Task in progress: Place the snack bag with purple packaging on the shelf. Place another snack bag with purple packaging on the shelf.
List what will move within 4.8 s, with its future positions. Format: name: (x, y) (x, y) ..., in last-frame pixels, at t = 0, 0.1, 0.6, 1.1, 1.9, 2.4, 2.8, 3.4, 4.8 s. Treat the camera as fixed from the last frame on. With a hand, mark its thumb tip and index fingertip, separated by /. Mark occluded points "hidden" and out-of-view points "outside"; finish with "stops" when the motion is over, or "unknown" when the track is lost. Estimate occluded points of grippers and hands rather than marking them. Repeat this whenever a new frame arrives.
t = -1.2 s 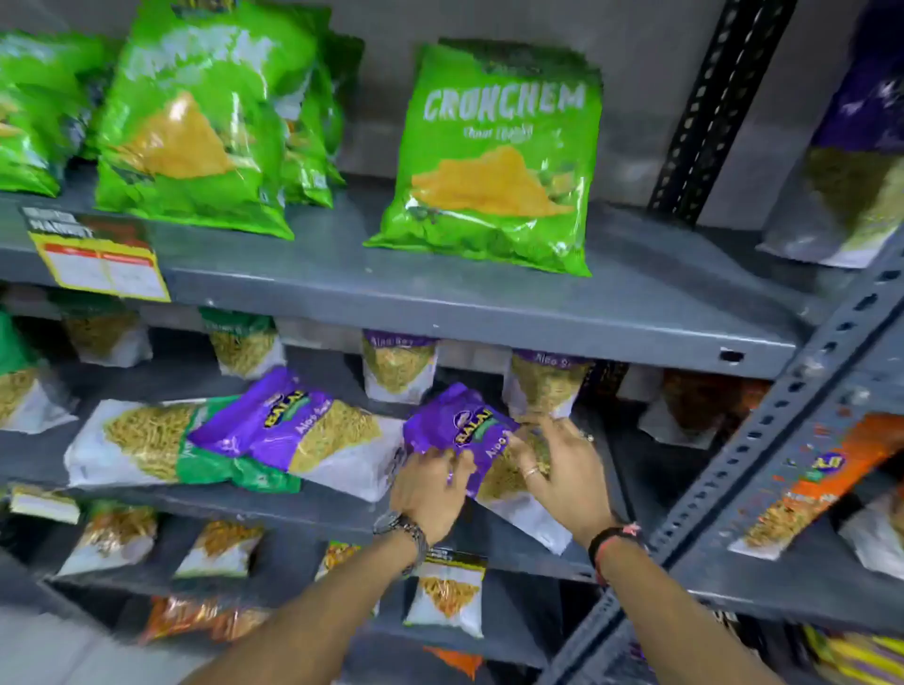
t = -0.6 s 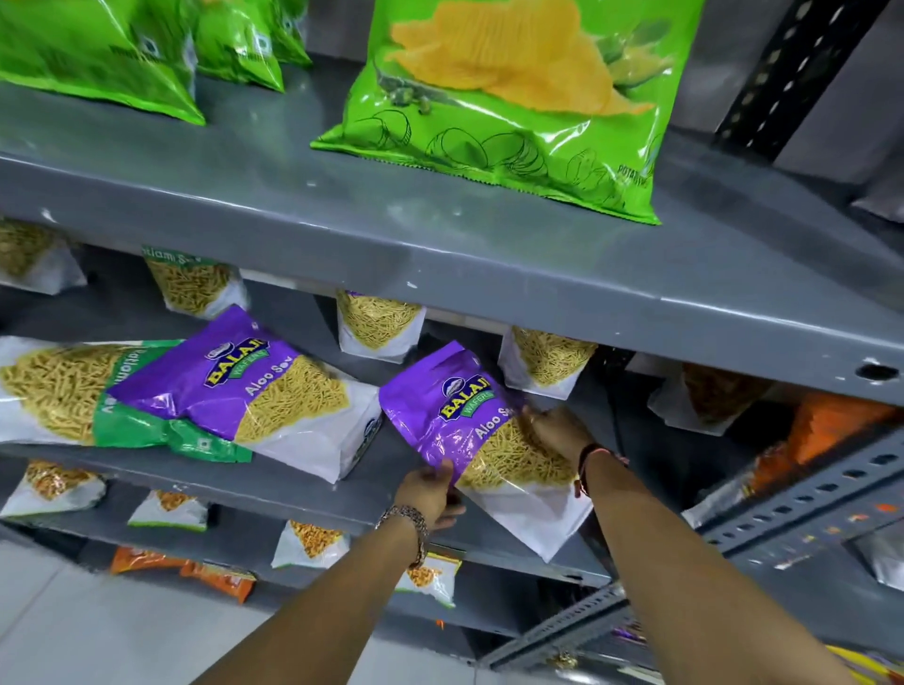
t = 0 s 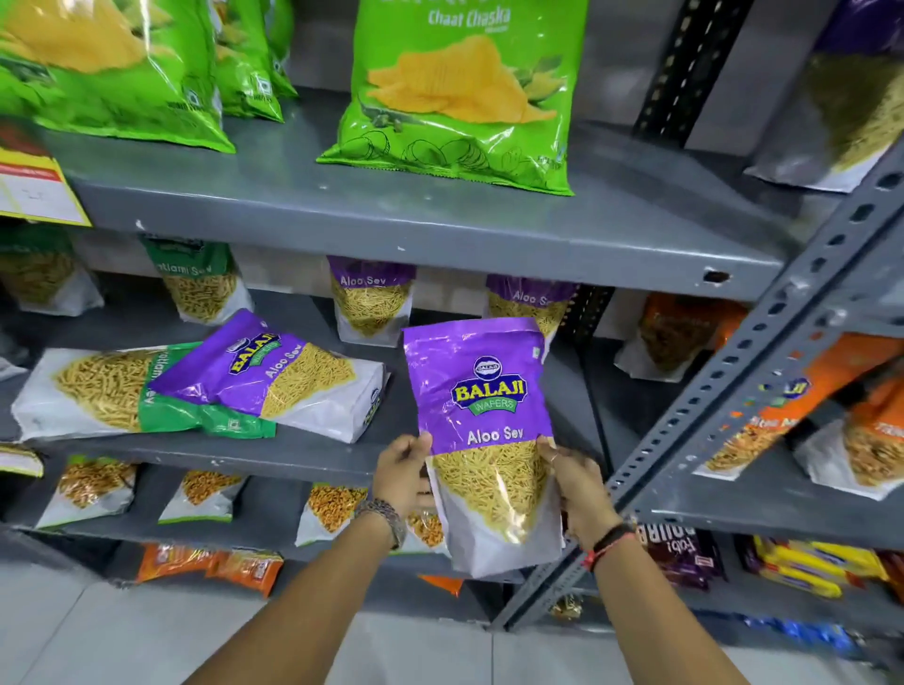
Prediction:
purple Aloo Sev snack bag: (484, 441) (489, 447) (496, 414) (489, 356) (497, 357) stops
purple Aloo Sev snack bag: (280, 376) (280, 376) (280, 376) (280, 376) (280, 376) (284, 375) (270, 384) (313, 391) (334, 340)
green Ratlami Sev snack bag: (138, 391) (138, 391) (138, 391) (138, 391) (138, 391) (138, 391) (138, 391) (138, 391) (167, 386)
left hand: (431, 433)/(430, 454) (427, 431)/(423, 456) (429, 391)/(418, 409) (434, 337)/(439, 346) (288, 416)/(306, 429) (258, 421)/(283, 423) (232, 403)/(240, 417) (258, 376)/(274, 386) (132, 342)/(146, 342)
right hand: (533, 446)/(531, 449) (538, 456)/(533, 462) (544, 432)/(550, 445) (526, 365)/(534, 363) (372, 363)/(372, 362) (341, 350)/(359, 355) (345, 404)/(341, 405) (378, 444)/(362, 439) (156, 426)/(160, 429)

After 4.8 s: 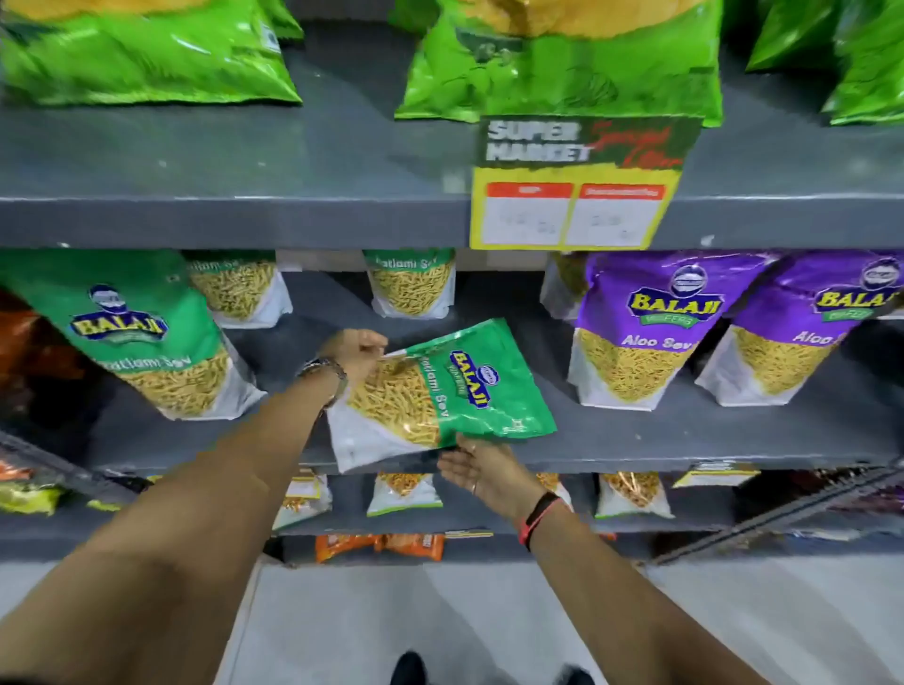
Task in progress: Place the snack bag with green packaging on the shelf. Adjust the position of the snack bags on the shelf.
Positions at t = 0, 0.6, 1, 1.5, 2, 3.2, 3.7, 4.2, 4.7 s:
green Ratlami Sev snack bag: (438, 394) (442, 398) (454, 399) (463, 348) (448, 337) (395, 327) stops
left hand: (377, 351)/(381, 349) (379, 394)/(355, 423) (391, 433)/(395, 456) (393, 366)/(392, 379) (393, 360)/(396, 365) (472, 403)/(485, 394) (581, 355)/(613, 380) (594, 385)/(589, 385) (717, 355)/(737, 369)
right hand: (453, 439)/(444, 439) (493, 440)/(491, 434) (523, 401)/(522, 403) (531, 355)/(527, 351) (502, 342)/(501, 336) (657, 409)/(654, 406) (677, 361)/(678, 376) (710, 368)/(684, 376) (855, 342)/(814, 357)

